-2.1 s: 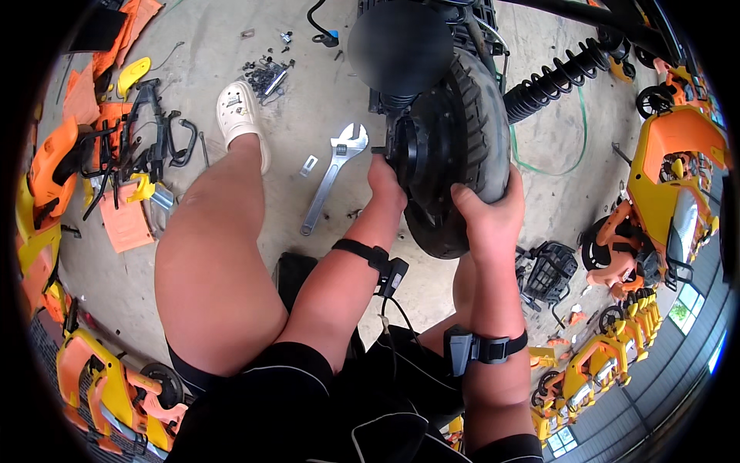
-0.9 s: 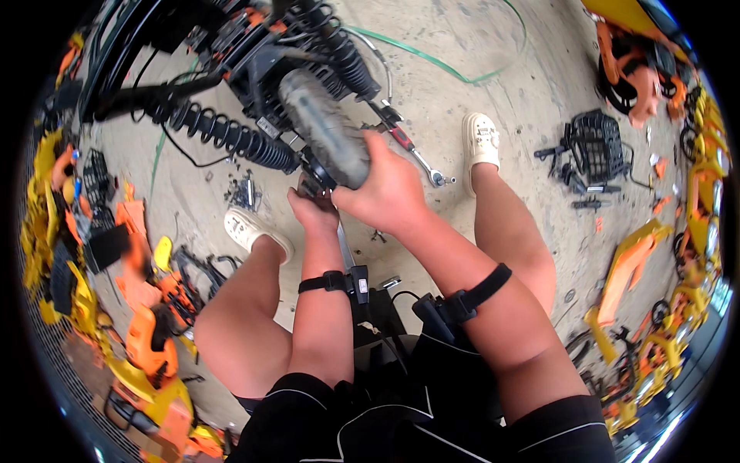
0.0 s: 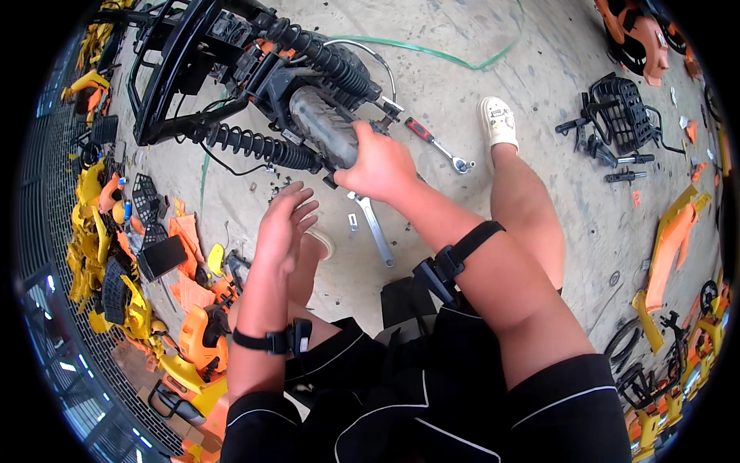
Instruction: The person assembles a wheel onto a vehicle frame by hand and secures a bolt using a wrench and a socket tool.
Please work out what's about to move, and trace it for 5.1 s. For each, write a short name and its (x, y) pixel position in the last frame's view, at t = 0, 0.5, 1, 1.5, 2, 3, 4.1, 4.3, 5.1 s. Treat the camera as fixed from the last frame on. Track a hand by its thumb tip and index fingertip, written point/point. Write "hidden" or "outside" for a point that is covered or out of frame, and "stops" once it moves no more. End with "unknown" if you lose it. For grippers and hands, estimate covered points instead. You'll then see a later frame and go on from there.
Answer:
black hub-motor wheel with tire: (328, 130) (342, 142) (347, 144) (344, 145) (335, 156) (361, 168) (342, 149) (339, 153) (342, 156)
small slotted metal plate: (353, 221) (353, 221) (353, 221) (353, 221) (353, 221) (353, 221) (331, 185) (335, 180) (336, 166)
left hand: (297, 193)/(301, 185) (355, 165)/(339, 147) (365, 163)/(334, 143) (369, 165)/(333, 144) (352, 153)/(333, 154) (361, 234)/(351, 236) (338, 185)/(336, 189) (332, 180)/(337, 179) (336, 176)/(338, 167)
right hand: (346, 176)/(361, 132) (351, 117)/(357, 133) (427, 121)/(423, 106) (410, 131)/(395, 114) (403, 137)/(406, 109) (357, 180)/(378, 133) (351, 165)/(373, 116) (345, 162)/(364, 117) (346, 158)/(365, 115)

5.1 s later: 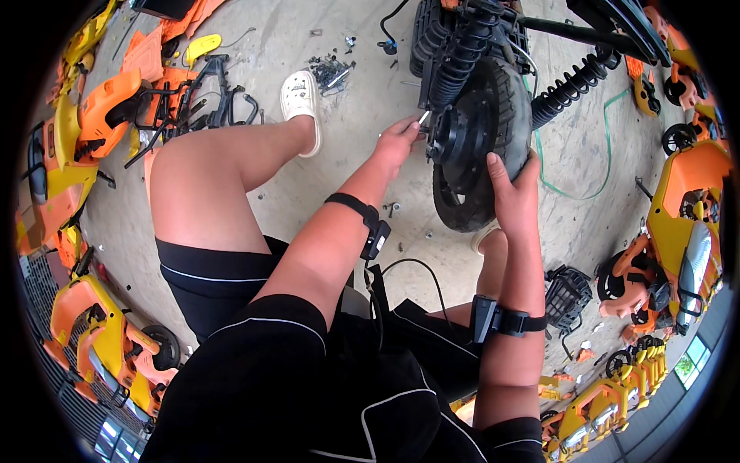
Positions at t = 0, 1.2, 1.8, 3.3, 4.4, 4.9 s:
small slotted metal plate: (423, 117) (422, 118) (431, 123) (438, 132) (434, 132) (439, 128)
left hand: (417, 124)/(421, 118) (419, 128)/(418, 119) (428, 125)/(427, 123) (432, 126)/(439, 127) (428, 136)/(429, 128) (429, 134)/(434, 129)
right hand: (492, 154)/(522, 147) (483, 161)/(518, 151) (485, 157)/(520, 150) (496, 164)/(539, 164) (484, 166)/(527, 166) (492, 168)/(530, 166)

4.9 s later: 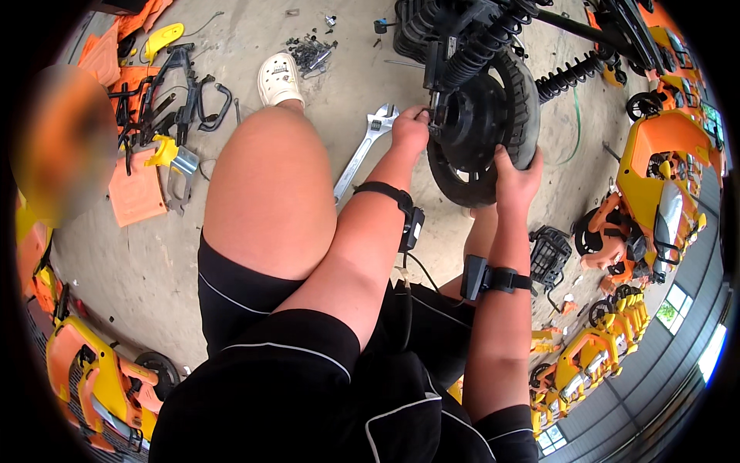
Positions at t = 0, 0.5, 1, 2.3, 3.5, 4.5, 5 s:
black hub-motor wheel with tire: (480, 125) (481, 128) (481, 130) (503, 117) (505, 117) (502, 113) (484, 122)
small slotted metal plate: (434, 106) (432, 109) (430, 112) (394, 100) (385, 95) hidden hidden
left hand: (423, 113)/(426, 107) (424, 115)/(427, 109) (422, 117)/(426, 112) (412, 120)/(414, 107) (406, 114)/(407, 105) (486, 133)/(462, 110) (443, 206)/(422, 189)
right hand: (499, 146)/(528, 142) (497, 151)/(529, 146) (495, 156)/(527, 151) (478, 153)/(506, 140) (481, 152)/(510, 136) (485, 149)/(512, 140) (489, 151)/(521, 146)

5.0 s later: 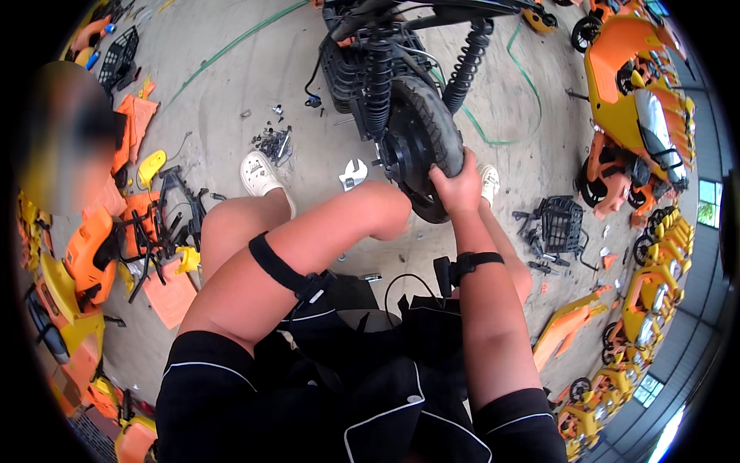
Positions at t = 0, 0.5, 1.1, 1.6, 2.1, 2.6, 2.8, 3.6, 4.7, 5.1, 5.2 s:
left hand: (404, 232)/(386, 225) (399, 246)/(377, 241) (393, 242)/(387, 242) (391, 241)/(391, 243) (394, 242)/(393, 244) (398, 244)/(392, 245) (399, 246)/(392, 246) (379, 170)/(374, 172) (384, 153)/(381, 146) (386, 160)/(383, 149) (386, 160)/(383, 149)
right hand: (433, 167)/(462, 147) (438, 156)/(466, 137) (437, 148)/(462, 131) (438, 152)/(463, 135) (436, 148)/(462, 133) (436, 151)/(462, 136) (436, 154)/(463, 139) (435, 150)/(461, 137) (436, 144)/(462, 131) stops

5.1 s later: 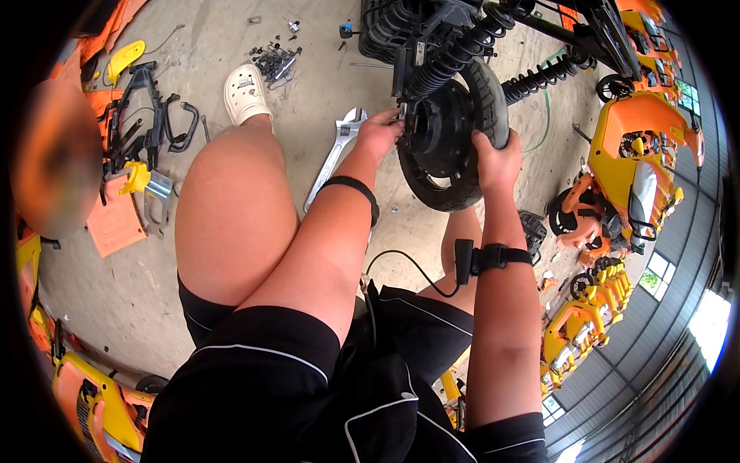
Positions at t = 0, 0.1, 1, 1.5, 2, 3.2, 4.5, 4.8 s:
black hub-motor wheel with tire: (451, 131) (452, 132) (452, 133) (452, 129) (450, 124) (451, 103) (445, 128) (451, 91)
left hand: (402, 123)/(401, 111) (402, 123)/(401, 111) (402, 124)/(400, 119) (398, 122)/(397, 116) (394, 118)/(394, 113) (368, 113)/(373, 100) (371, 108)/(373, 103) (365, 107)/(364, 98)
right hand: (476, 133)/(499, 131) (476, 134)/(499, 131) (476, 140)/(496, 135) (475, 138)/(497, 131) (474, 131)/(496, 124) (473, 136)/(500, 128) (472, 149)/(488, 130) (478, 151)/(487, 137)

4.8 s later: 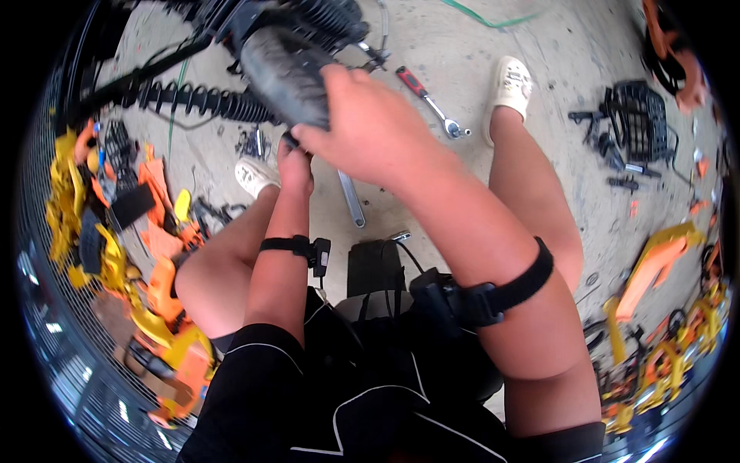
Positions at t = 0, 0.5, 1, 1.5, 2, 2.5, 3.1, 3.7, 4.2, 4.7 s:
black hub-motor wheel with tire: (295, 81) (329, 103) stops
silver axle nut: (436, 187) (436, 187) (436, 187) (444, 175) (410, 188) (322, 225) (197, 236) (222, 156) (308, 21) (408, 58)
left hand: (304, 136)/(302, 127) (384, 191)/(377, 181) (430, 192)/(423, 181) (445, 188)/(436, 180) (445, 203)/(433, 198) (335, 220)/(321, 225) (173, 157)/(208, 160) (257, 67)/(297, 68) (262, 38)/(297, 53) (234, 10)/(271, 21)
right hand: (309, 135)/(337, 89) (301, 134)/(335, 77) (303, 188)/(304, 131) (315, 191)/(320, 145) (328, 189)/(334, 146) (324, 114)/(341, 103) (294, 111)/(304, 91) (311, 141)/(283, 99) (364, 50)/(372, 22) (415, 60)/(418, 52)

